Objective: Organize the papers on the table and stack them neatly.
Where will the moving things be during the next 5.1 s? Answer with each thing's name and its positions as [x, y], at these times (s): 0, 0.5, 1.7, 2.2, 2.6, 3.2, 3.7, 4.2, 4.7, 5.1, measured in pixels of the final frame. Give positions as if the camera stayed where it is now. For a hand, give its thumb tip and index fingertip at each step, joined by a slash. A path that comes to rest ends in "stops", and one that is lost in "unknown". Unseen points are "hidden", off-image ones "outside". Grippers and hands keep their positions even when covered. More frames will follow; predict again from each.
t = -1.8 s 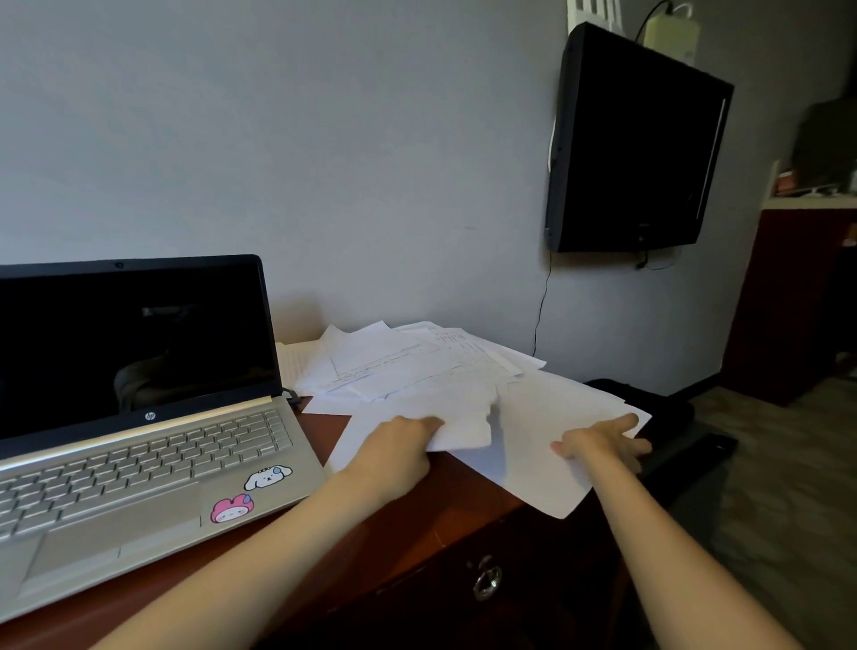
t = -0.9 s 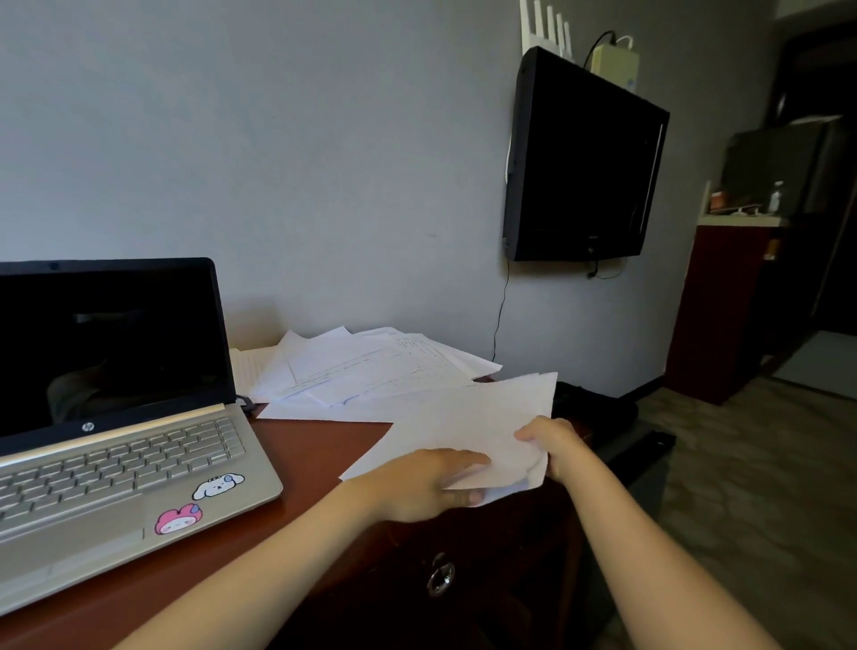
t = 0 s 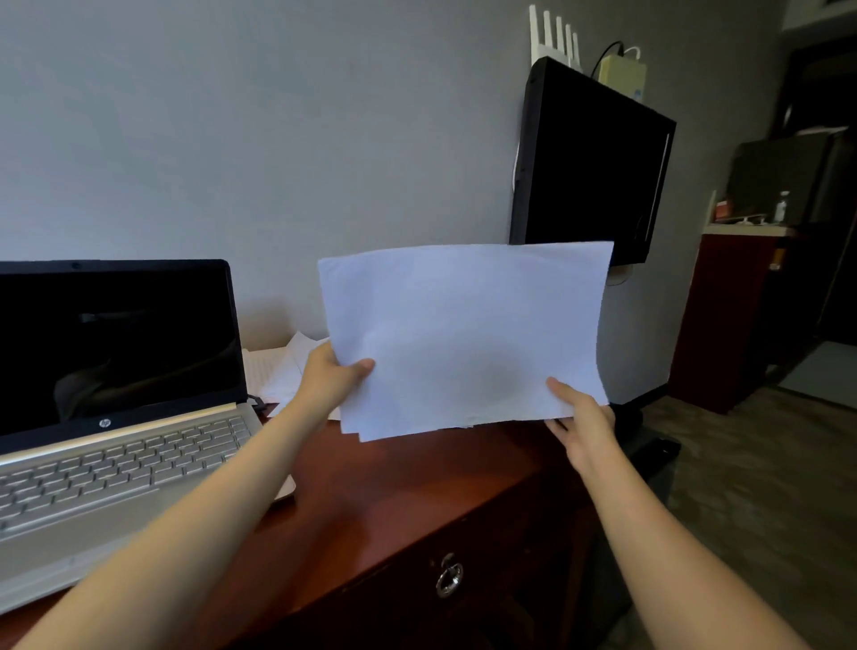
bunch of blank white paper sheets: [466, 338] [408, 396] [425, 350] [433, 372] [410, 356] [187, 384] outside outside hidden hidden
left hand: [367, 362]/[365, 340] [333, 373]/[330, 368] [331, 346]/[331, 336] [347, 346]/[344, 331] [319, 336]/[319, 332] [72, 346]/[75, 345] outside unknown
right hand: [541, 384]/[551, 379] [506, 414]/[509, 409] [525, 386]/[528, 376] [515, 373]/[517, 359] [500, 357]/[500, 350] [324, 367]/[332, 361] [81, 400]/[101, 391] outside outside outside

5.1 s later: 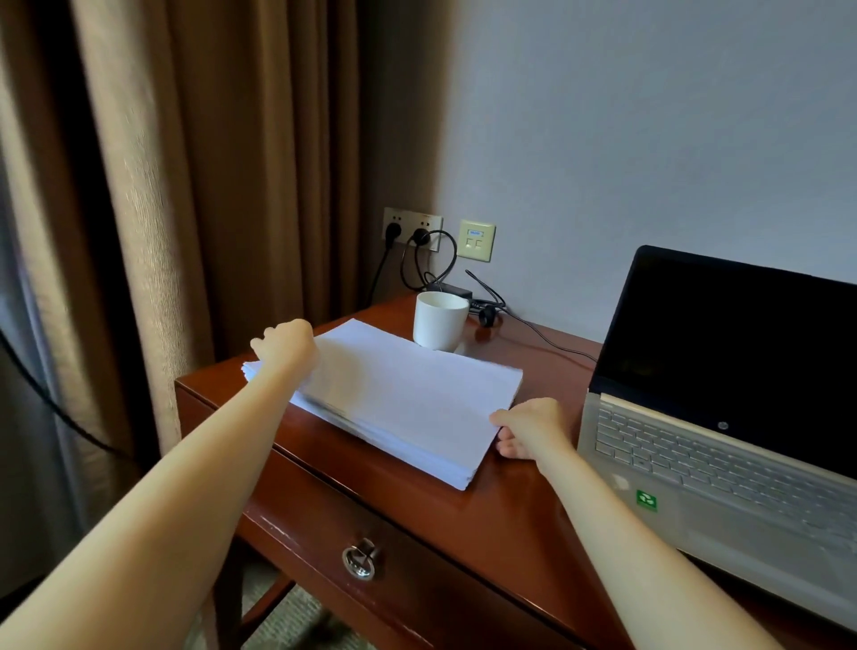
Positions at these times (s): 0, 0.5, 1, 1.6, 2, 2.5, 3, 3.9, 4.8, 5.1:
left hand: [302, 353]/[302, 342] [375, 319]/[387, 298] [576, 346]/[595, 320] [840, 458]/outside outside outside outside outside outside outside
right hand: [496, 429]/[502, 428] [534, 405]/[531, 410] [645, 413]/[653, 385] outside outside outside outside outside outside outside

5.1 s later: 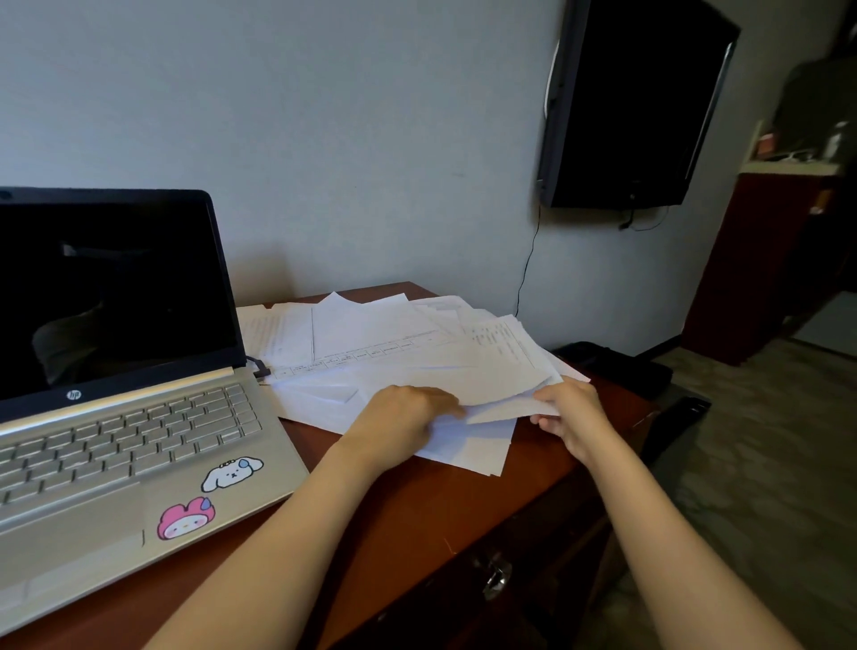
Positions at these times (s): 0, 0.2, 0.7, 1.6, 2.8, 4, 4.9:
bunch of white paper sheets with a printed table: [469, 365] [473, 371] [473, 395] [470, 388] [450, 403] [481, 397] [444, 391]
left hand: [423, 410]/[464, 404] [418, 406]/[463, 402] [472, 423]/[479, 424] [368, 343]/[392, 331] [365, 407]/[365, 405] [379, 353]/[374, 380] [370, 426]/[363, 402]
right hand: [536, 399]/[533, 382] [539, 416]/[531, 402] [527, 409]/[533, 401] [527, 409]/[525, 397] [536, 394]/[529, 399] [546, 404]/[550, 406] [528, 407]/[521, 407]

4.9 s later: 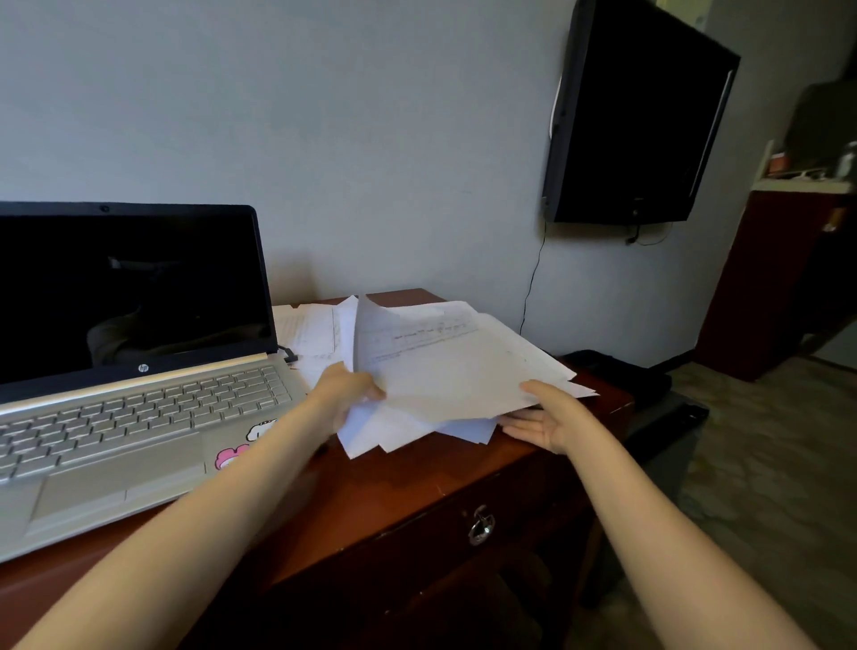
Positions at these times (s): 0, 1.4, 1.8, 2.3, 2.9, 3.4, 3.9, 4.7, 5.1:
bunch of white paper sheets with a printed table: [442, 373] [438, 379] [455, 354] [465, 315] [469, 315] [464, 336] [466, 301] [454, 309] [449, 310]
left hand: [380, 401]/[375, 381] [400, 421]/[407, 393] [430, 393]/[437, 445] [387, 362]/[376, 341] [356, 332]/[349, 312] [380, 300]/[369, 289] [365, 274]/[356, 260] [369, 296]/[354, 280] [362, 311]/[358, 305]
right hand: [514, 389]/[509, 391] [490, 395]/[486, 394] [495, 396]/[487, 374] [488, 380]/[484, 376] [564, 337]/[567, 323] [558, 314]/[555, 310] [559, 298]/[559, 288] [537, 313]/[538, 300] [527, 328]/[530, 319]

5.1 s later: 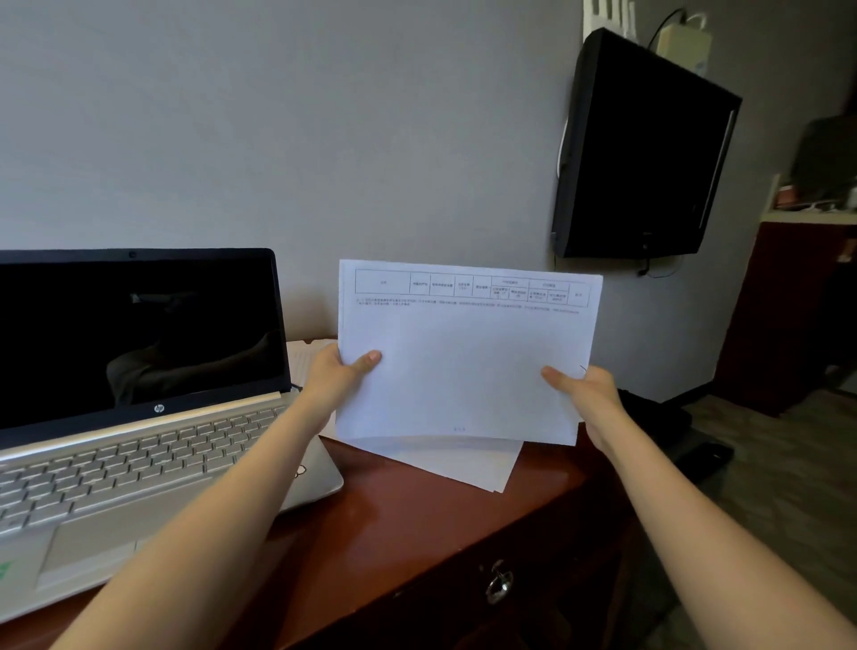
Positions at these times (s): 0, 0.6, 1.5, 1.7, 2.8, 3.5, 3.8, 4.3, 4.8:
bunch of white paper sheets with a printed table: [463, 352] [331, 335] outside outside outside outside stops
left hand: [376, 352]/[372, 345] [217, 327]/[211, 315] outside outside unknown
right hand: [541, 370]/[544, 360] [414, 347]/[418, 330] [28, 409]/[54, 396] outside outside outside [19, 478]/[43, 431] [242, 430]/[253, 398] [398, 430]/[413, 406]

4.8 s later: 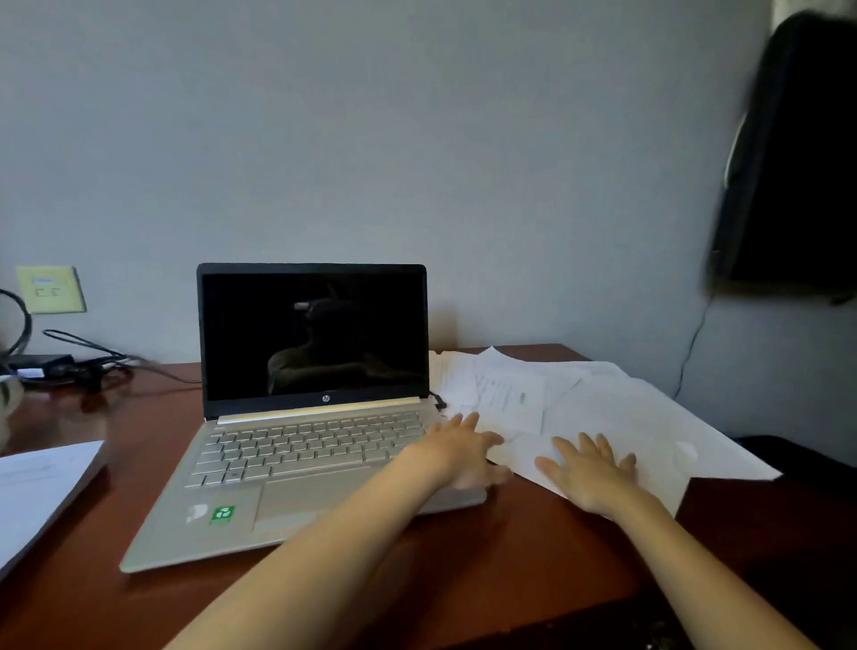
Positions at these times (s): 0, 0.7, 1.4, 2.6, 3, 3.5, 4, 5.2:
bunch of plain white paper sheets: [616, 436] [612, 437] [607, 441] [624, 437] [659, 456] [633, 462] [700, 468] [657, 457]
left hand: [510, 470]/[503, 431] [641, 524]/[618, 459] [626, 474]/[604, 437] [572, 454]/[595, 439] [658, 459]/[660, 409] [721, 477]/[681, 449] [618, 445]/[619, 435] [680, 539]/[663, 473]
right hand: [540, 453]/[553, 431] [674, 446]/[697, 441] [666, 446]/[671, 426] [690, 466]/[730, 459] [699, 472]/[716, 454] [705, 444]/[676, 443] [812, 520]/[808, 506] [689, 500]/[684, 487]

